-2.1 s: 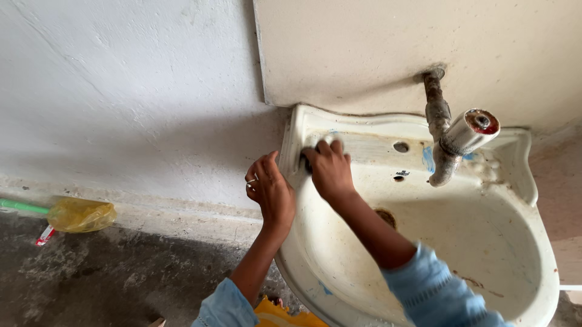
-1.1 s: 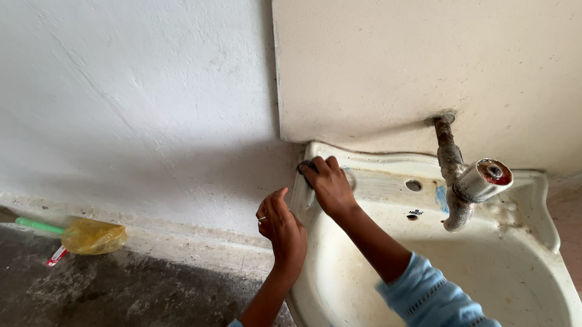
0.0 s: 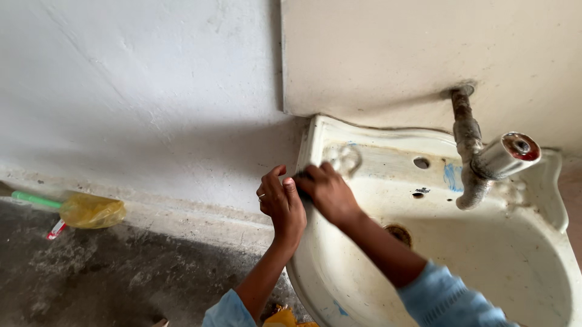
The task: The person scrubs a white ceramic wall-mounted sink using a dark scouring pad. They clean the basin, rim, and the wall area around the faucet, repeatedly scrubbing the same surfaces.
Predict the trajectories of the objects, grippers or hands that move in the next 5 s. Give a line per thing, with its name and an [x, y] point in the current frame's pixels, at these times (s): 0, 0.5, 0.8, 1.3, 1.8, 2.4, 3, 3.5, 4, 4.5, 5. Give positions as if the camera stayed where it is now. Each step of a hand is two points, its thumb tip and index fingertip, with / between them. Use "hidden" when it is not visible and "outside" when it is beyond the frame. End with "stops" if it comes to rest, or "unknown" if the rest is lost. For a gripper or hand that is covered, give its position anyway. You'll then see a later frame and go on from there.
dark steel scouring pad: [302, 183] [284, 182] [312, 120] [328, 145] [414, 157] [397, 148] [354, 158] [294, 184] [291, 174] [279, 215] [293, 246]
left hand: [290, 177]/[284, 168] [231, 199]/[249, 186] [227, 208]/[245, 194] [272, 179]/[278, 182] [306, 164]/[300, 156] [307, 165]/[301, 156] [305, 165]/[301, 157] [245, 192]/[254, 181] [243, 215]/[257, 206] [219, 222]/[240, 212] [240, 200]/[261, 194]
right hand: [313, 189]/[300, 181] [294, 186]/[299, 181] [306, 146]/[304, 138] [337, 153]/[332, 139] [405, 159]/[409, 155] [398, 158]/[396, 151] [351, 160]/[352, 155] [291, 188]/[287, 181] [291, 184]/[280, 174] [285, 233]/[278, 226] [308, 256]/[288, 246]

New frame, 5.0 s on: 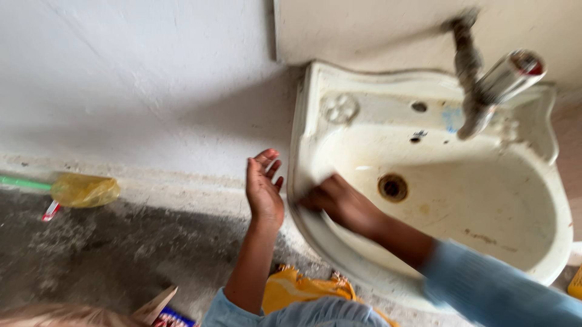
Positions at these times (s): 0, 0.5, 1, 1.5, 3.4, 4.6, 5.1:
dark steel scouring pad: [306, 202] [317, 80] [517, 131] [339, 125] hidden [540, 169] [443, 123]
left hand: [250, 159]/[270, 154] [256, 146]/[273, 141] [317, 142]/[305, 123] [328, 152]/[299, 120] [361, 151]/[348, 117] [421, 185]/[414, 152] [416, 199]/[405, 167]
right hand: [322, 210]/[301, 202] [325, 88]/[314, 75] [518, 135]/[526, 134] [351, 134]/[349, 121] [437, 127]/[445, 114] [546, 175]/[536, 163] [458, 137]/[466, 121]

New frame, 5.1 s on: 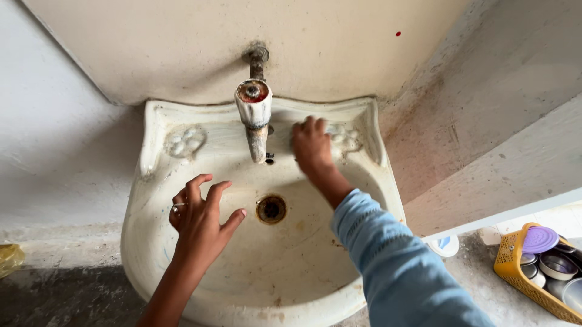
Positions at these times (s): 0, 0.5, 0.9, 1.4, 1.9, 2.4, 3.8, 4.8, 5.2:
dark steel scouring pad: [296, 134] [228, 175] [156, 219] [150, 263] [144, 278] outside [317, 301] [355, 283] [373, 286]
left hand: [244, 216]/[227, 188] [157, 236]/[140, 221] [98, 273]/[96, 261] [95, 268]/[105, 252] [101, 270]/[115, 257] [102, 277]/[118, 262] [127, 282]/[142, 263] [248, 262]/[252, 251] [269, 262]/[271, 249]
right hand: [311, 144]/[314, 129] [267, 136]/[274, 123] [163, 215]/[167, 217] [164, 263]/[140, 256] [157, 286]/[136, 279] outside/[250, 325] [310, 318]/[306, 297] [363, 291]/[359, 271] [380, 290]/[375, 274]

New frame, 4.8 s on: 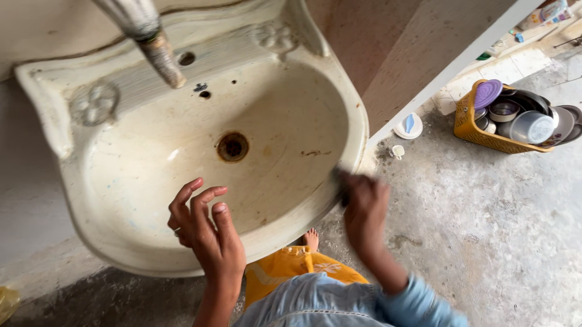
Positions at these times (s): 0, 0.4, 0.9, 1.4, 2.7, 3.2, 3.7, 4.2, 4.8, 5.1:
dark steel scouring pad: [341, 184] [360, 181] [361, 148] [357, 169] [362, 111] [369, 153] [330, 182] [285, 203] [236, 226] [155, 160]
left hand: [221, 202]/[225, 194] [243, 193]/[243, 184] [262, 197]/[263, 187] [268, 204]/[268, 194] [289, 177]/[287, 173] [276, 183]/[276, 178] [221, 217]/[218, 213] [126, 292]/[128, 283] [121, 301]/[131, 288] [116, 281]/[120, 269]
right hand: [351, 188]/[340, 172] [368, 182]/[358, 170] [367, 149]/[366, 136] [357, 163]/[352, 154] [364, 104]/[356, 98] [368, 145]/[366, 132] [335, 188]/[319, 180] [316, 122]/[313, 117] [224, 222]/[217, 227] [169, 171]/[155, 159]

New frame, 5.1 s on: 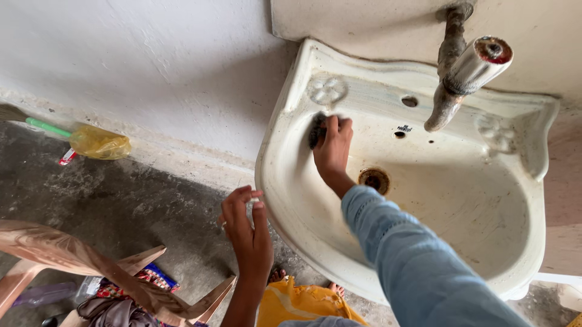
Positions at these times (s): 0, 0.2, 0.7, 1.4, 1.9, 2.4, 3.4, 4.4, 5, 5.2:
dark steel scouring pad: [316, 131] [343, 219] [310, 163] [367, 173] [321, 206] [284, 200] [350, 85] [397, 149] [409, 155] [414, 157]
chrome tap knob with red top: [482, 62] [482, 62] [482, 62] [482, 62] [482, 62] [482, 62] [482, 62] [482, 62] [501, 68] [501, 61]
left hand: [258, 203]/[259, 195] [260, 166]/[260, 158] [269, 154]/[265, 147] [269, 155]/[265, 149] [266, 159]/[264, 152] [231, 178]/[235, 157] [236, 193]/[249, 182] outside/[508, 39] [508, 58]/[489, 35] [550, 45]/[510, 27]
right hand: [318, 146]/[317, 130] [348, 204]/[344, 193] [314, 172]/[317, 154] [355, 187]/[354, 166] [327, 204]/[312, 188] [292, 209]/[288, 193] [344, 85]/[352, 77] [414, 141]/[396, 130] [413, 141]/[398, 131] [424, 135]/[407, 129]

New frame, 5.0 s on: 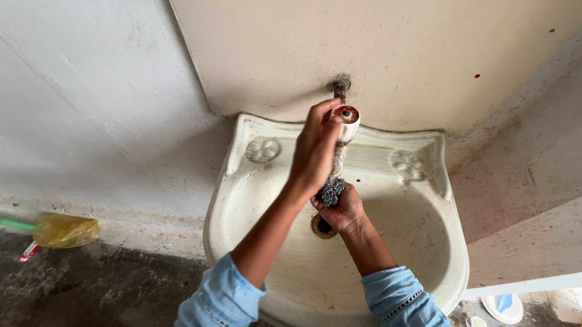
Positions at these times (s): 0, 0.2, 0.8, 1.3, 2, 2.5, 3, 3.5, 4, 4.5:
dark steel scouring pad: [331, 192] [334, 193] [344, 151] [351, 146] [301, 142] [264, 144] [207, 167] [292, 128] [422, 159] hidden
left hand: [341, 117]/[339, 101] [372, 104]/[353, 94] [333, 100]/[335, 103] [226, 231]/[219, 228] [228, 225]/[209, 221] [226, 226]/[209, 222] [221, 225]/[206, 220] [218, 225]/[202, 222] [218, 228]/[201, 223] [222, 233]/[208, 231]
right hand: [332, 180]/[318, 173] [338, 173]/[324, 171] [342, 163]/[343, 152] [348, 164]/[354, 146] [299, 152]/[311, 141] [262, 151]/[263, 142] [207, 169]/[205, 162] [303, 137]/[288, 126] [423, 170]/[427, 161] [341, 164]/[349, 157]

